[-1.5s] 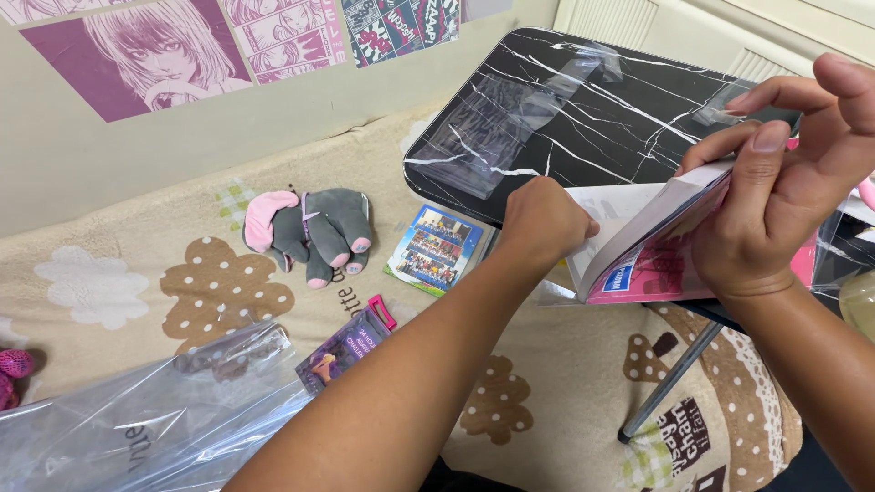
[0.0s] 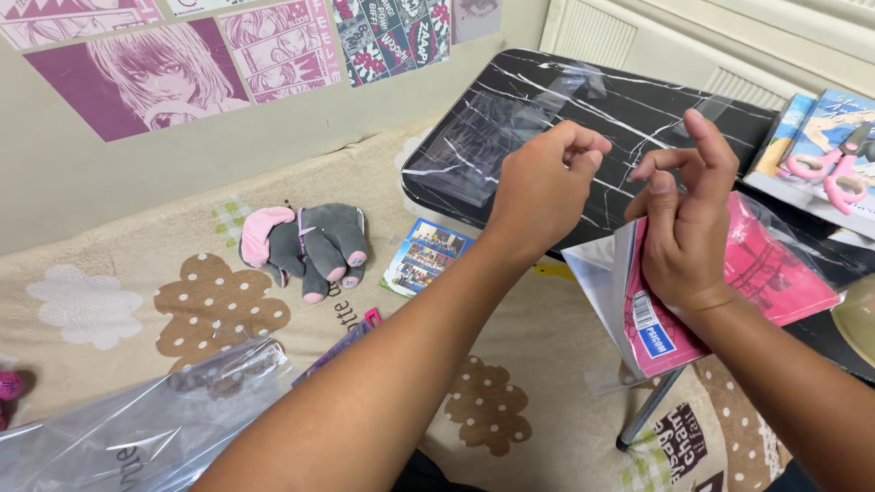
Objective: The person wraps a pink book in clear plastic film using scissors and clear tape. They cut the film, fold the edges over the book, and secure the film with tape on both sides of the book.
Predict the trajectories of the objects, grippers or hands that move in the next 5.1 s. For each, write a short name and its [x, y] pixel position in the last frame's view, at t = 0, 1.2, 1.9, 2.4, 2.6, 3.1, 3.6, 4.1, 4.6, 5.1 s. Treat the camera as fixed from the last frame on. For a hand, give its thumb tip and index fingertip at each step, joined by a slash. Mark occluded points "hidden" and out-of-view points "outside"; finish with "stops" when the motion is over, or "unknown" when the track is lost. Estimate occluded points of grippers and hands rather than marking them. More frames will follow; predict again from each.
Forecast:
pink paperback book: [711, 280] [668, 249] [662, 233] [681, 245] [686, 250] [696, 248] [693, 247] [692, 247] [709, 230] [653, 233]
left hand: [598, 157]/[600, 151] [562, 161]/[555, 155] [586, 221]/[582, 230] [601, 248]/[594, 247] [606, 254]/[598, 250] [605, 255]/[598, 245] [604, 266]/[592, 247] [609, 276]/[593, 245] [585, 208]/[579, 211] [549, 216]/[529, 252]
right hand: [659, 176]/[691, 128] [608, 137]/[627, 90] [715, 128]/[657, 167] [774, 231]/[717, 241] [726, 278]/[729, 253] [666, 311]/[735, 264] [662, 306]/[729, 260] [661, 294]/[722, 246] [643, 225]/[685, 183] [560, 207]/[578, 166]

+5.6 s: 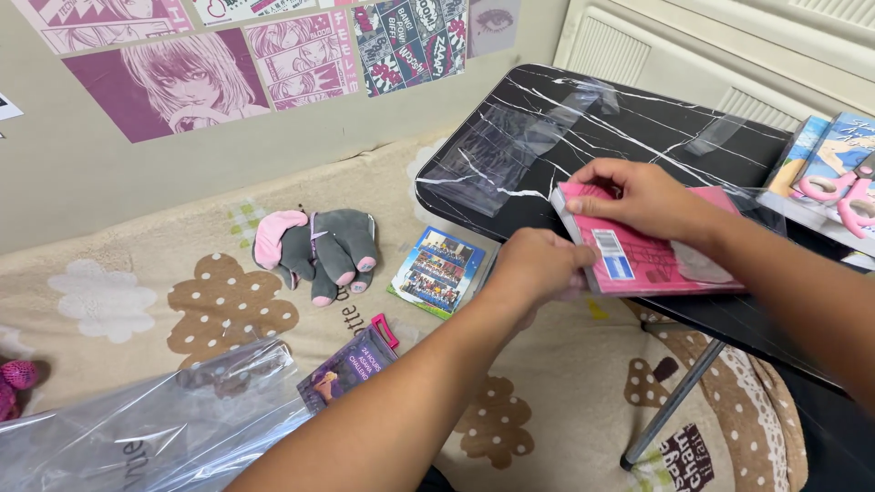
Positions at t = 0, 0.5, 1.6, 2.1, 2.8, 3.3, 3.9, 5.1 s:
pink paperback book: [654, 243] [678, 103] [625, 217] [627, 221] [642, 205] [628, 203] stops
left hand: [594, 254]/[584, 268] [609, 120]/[588, 110] [524, 219]/[514, 218] [526, 228]/[517, 221] [617, 226]/[617, 210] [867, 313]/[849, 262] outside outside
right hand: [574, 207]/[573, 195] [686, 48]/[694, 25] [617, 296]/[622, 279] [623, 310]/[630, 281] [736, 297]/[751, 270] outside outside outside

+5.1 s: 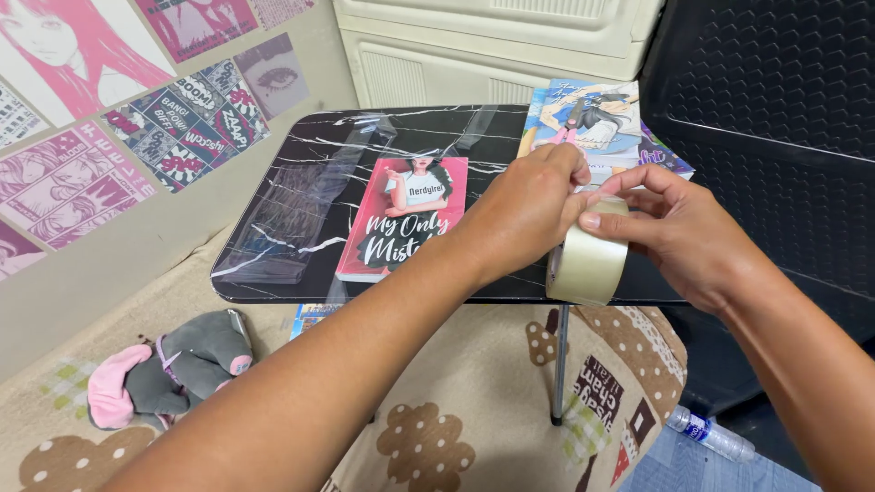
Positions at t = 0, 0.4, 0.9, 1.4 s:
roll of clear tape: [588, 251] [592, 253] [595, 247] [598, 232]
left hand: [592, 193]/[579, 177] [600, 200]/[593, 183] [620, 168]/[611, 158] [622, 123]/[619, 114]
right hand: [594, 222]/[600, 198] [602, 230]/[611, 185] [601, 204]/[597, 187] [602, 195]/[602, 179]

